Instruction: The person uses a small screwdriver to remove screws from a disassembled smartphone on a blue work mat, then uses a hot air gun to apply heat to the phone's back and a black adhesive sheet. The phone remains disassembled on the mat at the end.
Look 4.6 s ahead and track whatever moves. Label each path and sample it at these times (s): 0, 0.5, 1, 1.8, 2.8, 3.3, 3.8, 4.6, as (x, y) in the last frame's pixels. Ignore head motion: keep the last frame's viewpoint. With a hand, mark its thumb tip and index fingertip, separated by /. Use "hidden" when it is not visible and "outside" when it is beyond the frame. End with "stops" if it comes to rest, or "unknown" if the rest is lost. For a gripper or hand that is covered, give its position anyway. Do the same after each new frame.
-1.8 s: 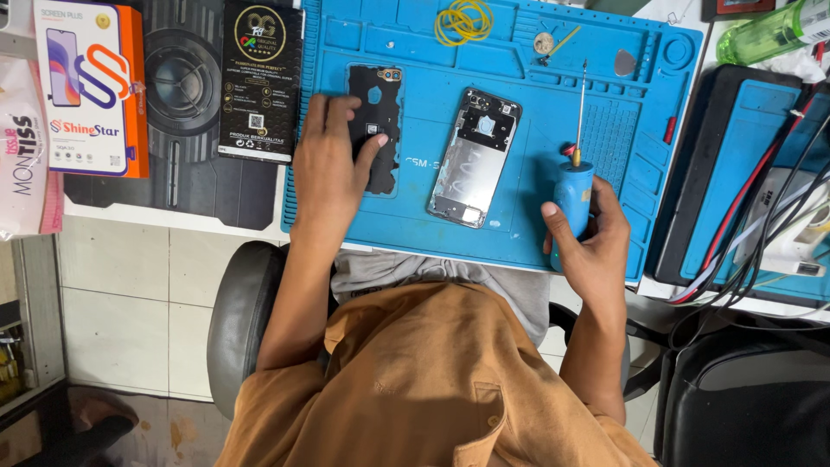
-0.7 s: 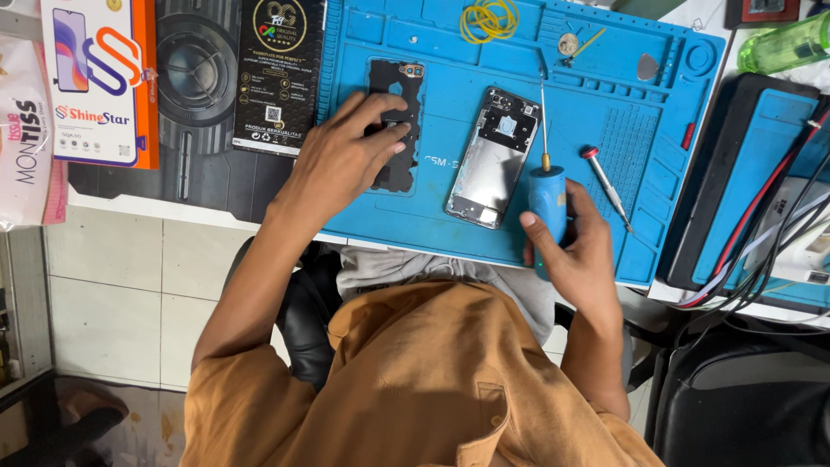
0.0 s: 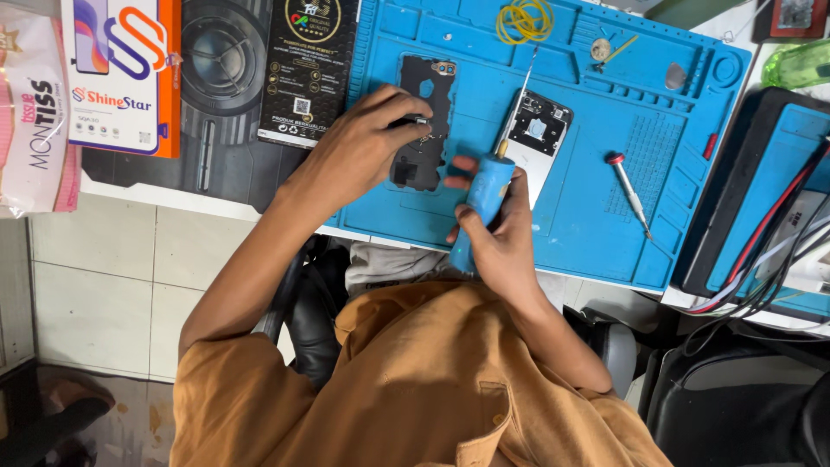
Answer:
black phone back cover: (421, 123) (421, 123) (423, 124) (474, 82) (515, 77) (504, 73) (492, 74) (531, 82)
blue rotary tool with metal rod: (484, 202) (486, 176) (493, 164) (545, 231) (535, 239) (513, 244) (514, 241) (550, 231)
left hand: (390, 145)/(425, 121) (401, 131)/(394, 83) (414, 112)/(392, 48) (429, 70)/(414, 12) (449, 69)/(544, 52) (435, 86)/(529, 56) (422, 89)/(515, 49) (476, 65)/(549, 87)
right hand: (463, 205)/(484, 162) (468, 174)/(492, 126) (484, 161)/(494, 118) (522, 240)/(548, 180) (517, 251)/(542, 197) (493, 258)/(518, 201) (496, 254)/(521, 198) (528, 246)/(555, 189)

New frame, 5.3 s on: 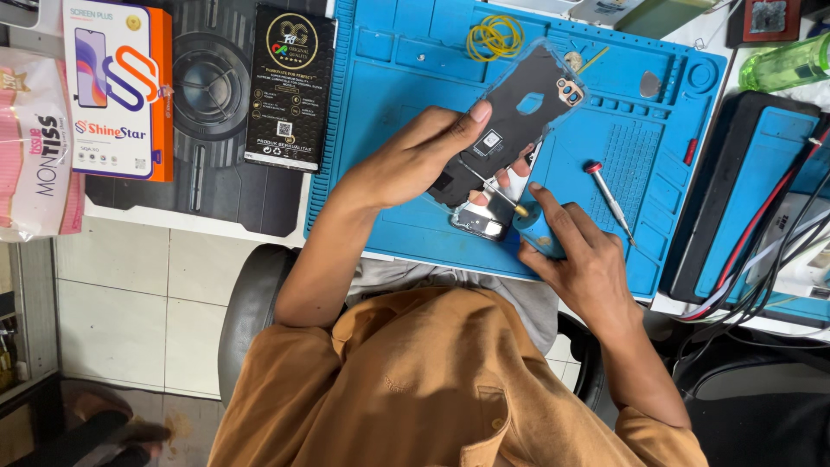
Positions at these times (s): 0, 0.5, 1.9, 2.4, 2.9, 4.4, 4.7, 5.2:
black phone back cover: (503, 128) (498, 121) (495, 122) (482, 119) (486, 129) (487, 124) (473, 115) (459, 105)
blue rotary tool with metal rod: (536, 228) (523, 229) (524, 229) (547, 225) (563, 222) (544, 235) (536, 243) (528, 248)
left hand: (483, 108)/(521, 151) (471, 96)/(520, 134) (468, 105)/(510, 144) (461, 112)/(505, 135) (479, 140)/(503, 130) (479, 125)/(517, 98) (468, 117)/(504, 80) (454, 112)/(488, 82)
right hand: (519, 248)/(538, 184) (505, 243)/(529, 187) (504, 238)/(533, 187) (524, 233)/(556, 184) (542, 226)/(575, 177) (525, 241)/(559, 192) (517, 250)/(547, 202) (510, 253)/(539, 206)

